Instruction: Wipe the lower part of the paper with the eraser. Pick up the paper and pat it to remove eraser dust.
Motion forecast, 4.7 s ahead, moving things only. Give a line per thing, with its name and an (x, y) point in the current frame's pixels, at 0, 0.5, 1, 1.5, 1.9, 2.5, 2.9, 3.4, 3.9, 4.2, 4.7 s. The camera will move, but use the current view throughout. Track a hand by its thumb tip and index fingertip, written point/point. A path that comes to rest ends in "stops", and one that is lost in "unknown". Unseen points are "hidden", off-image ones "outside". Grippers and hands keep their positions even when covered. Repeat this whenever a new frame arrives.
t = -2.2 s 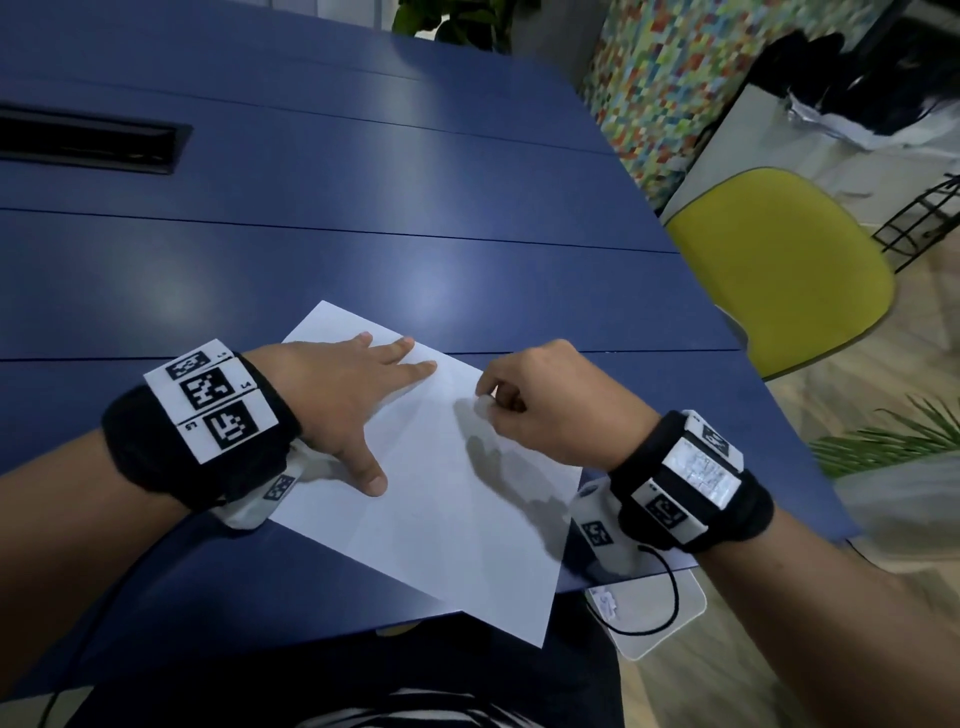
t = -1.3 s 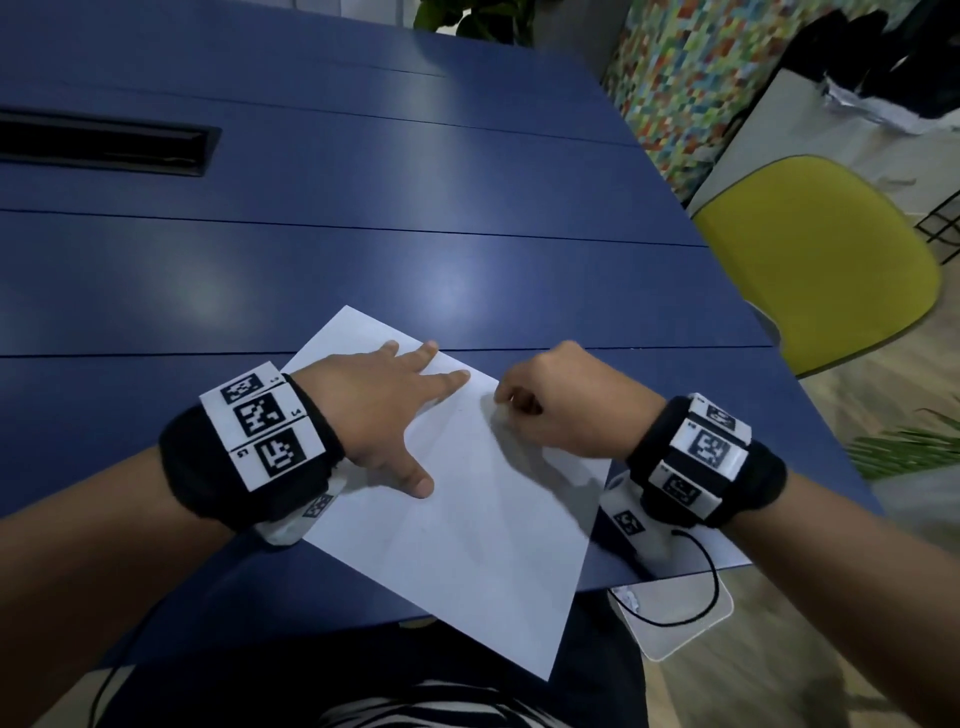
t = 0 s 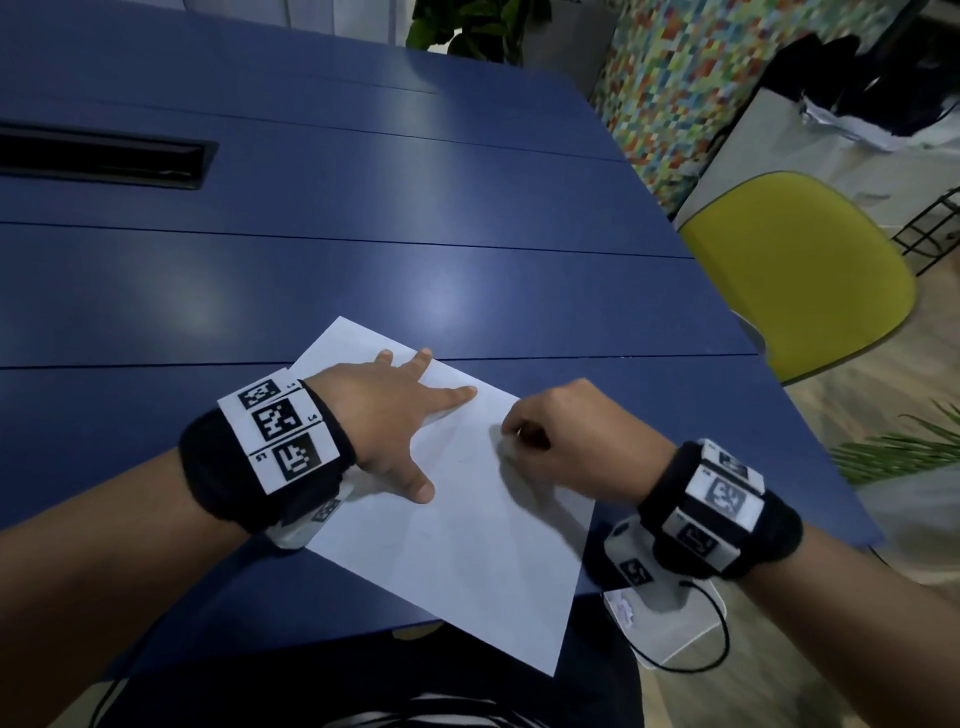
white sheet of paper: (438, 492) (438, 492) (438, 492) (438, 492) (438, 492) (438, 492) (438, 492) (438, 492) (438, 492) (441, 530) (504, 594)
small white eraser: (507, 444) (523, 415) (498, 439) (493, 456) (485, 502) (501, 453) (490, 481) (544, 390) (615, 398) stops
left hand: (428, 498)/(475, 386) (428, 498)/(475, 386) (432, 495)/(479, 381) (434, 490)/(472, 374) (432, 492)/(468, 378) (437, 491)/(465, 375) (435, 491)/(460, 370) (428, 488)/(435, 362) (317, 430)/(245, 391) (322, 482)/(258, 444) (379, 534)/(320, 530)
right hand: (517, 439)/(517, 449) (529, 415)/(527, 422) (516, 434)/(511, 442) (507, 453)/(497, 452) (484, 496)/(487, 494) (504, 459)/(502, 457) (488, 486)/(492, 487) (552, 388)/(550, 389) (615, 436)/(628, 432) (561, 568)/(606, 521) (647, 649)/(673, 588)

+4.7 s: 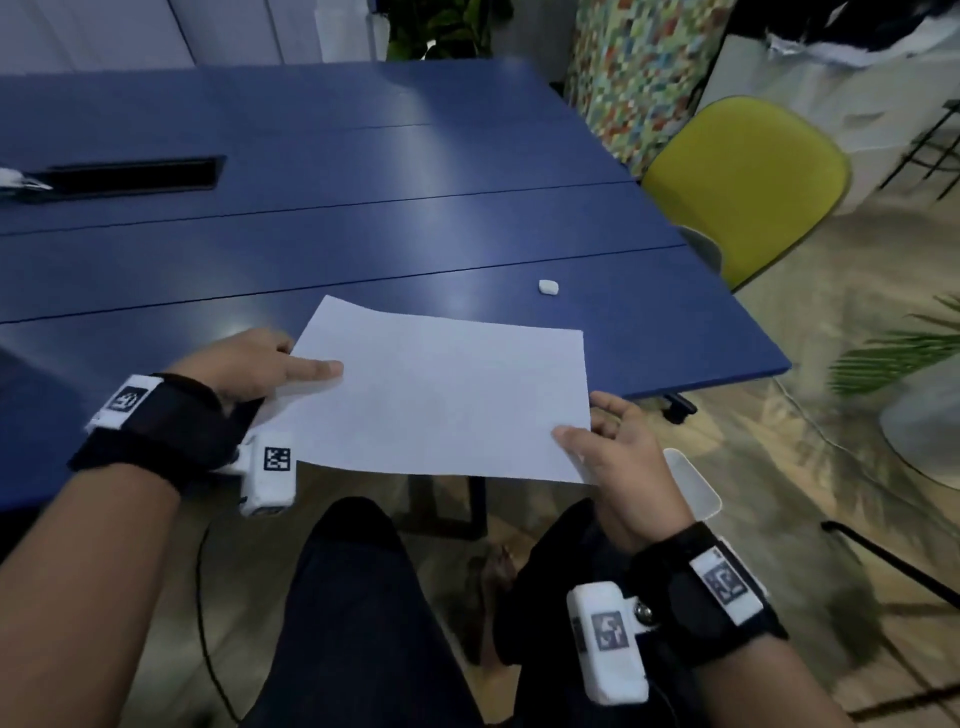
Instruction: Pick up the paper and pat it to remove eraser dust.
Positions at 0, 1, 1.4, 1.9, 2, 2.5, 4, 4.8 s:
white sheet of paper: (435, 393) (622, 496) (617, 474) (640, 463) (658, 462) (645, 466) (631, 470) (660, 470)
left hand: (349, 374)/(311, 382) (578, 478)/(573, 465) (580, 457)/(572, 460) (594, 459)/(581, 467) (606, 462)/(604, 469) (610, 459)/(618, 462) (601, 469)/(596, 459) (613, 474)/(616, 467)
right hand: (554, 430)/(585, 401) (697, 537)/(684, 506) (669, 514)/(669, 516) (668, 468)/(672, 460) (630, 453)/(628, 432) (648, 465)/(658, 458) (673, 513)/(694, 511) (756, 501)/(694, 523)

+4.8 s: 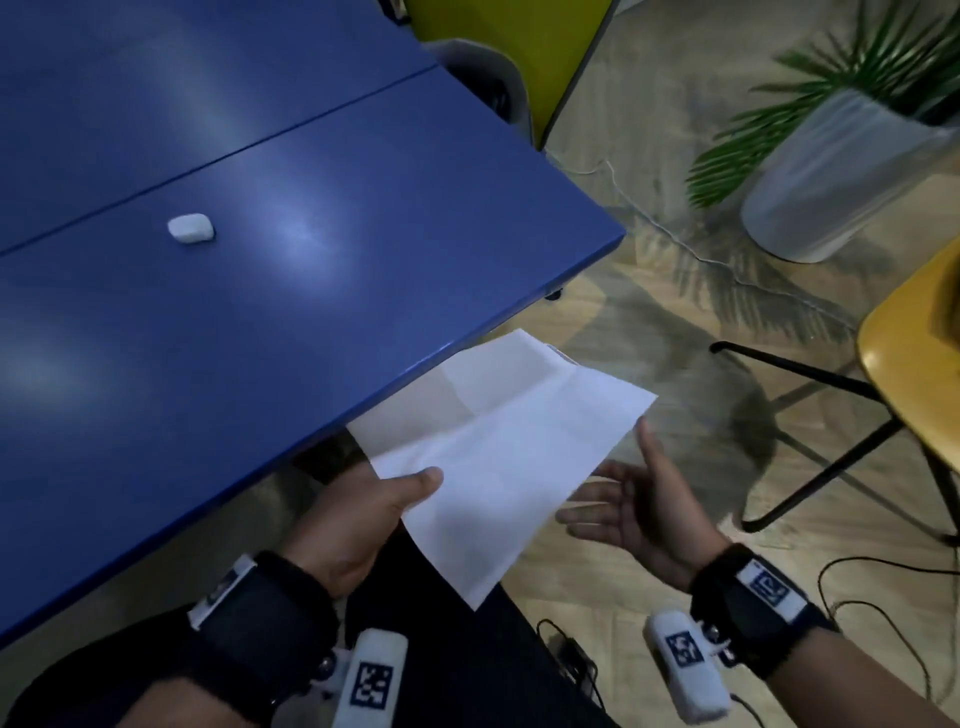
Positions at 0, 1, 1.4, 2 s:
white sheet of paper: (498, 447) outside outside outside
right hand: (633, 422)/(573, 468) outside outside outside/(17, 408)

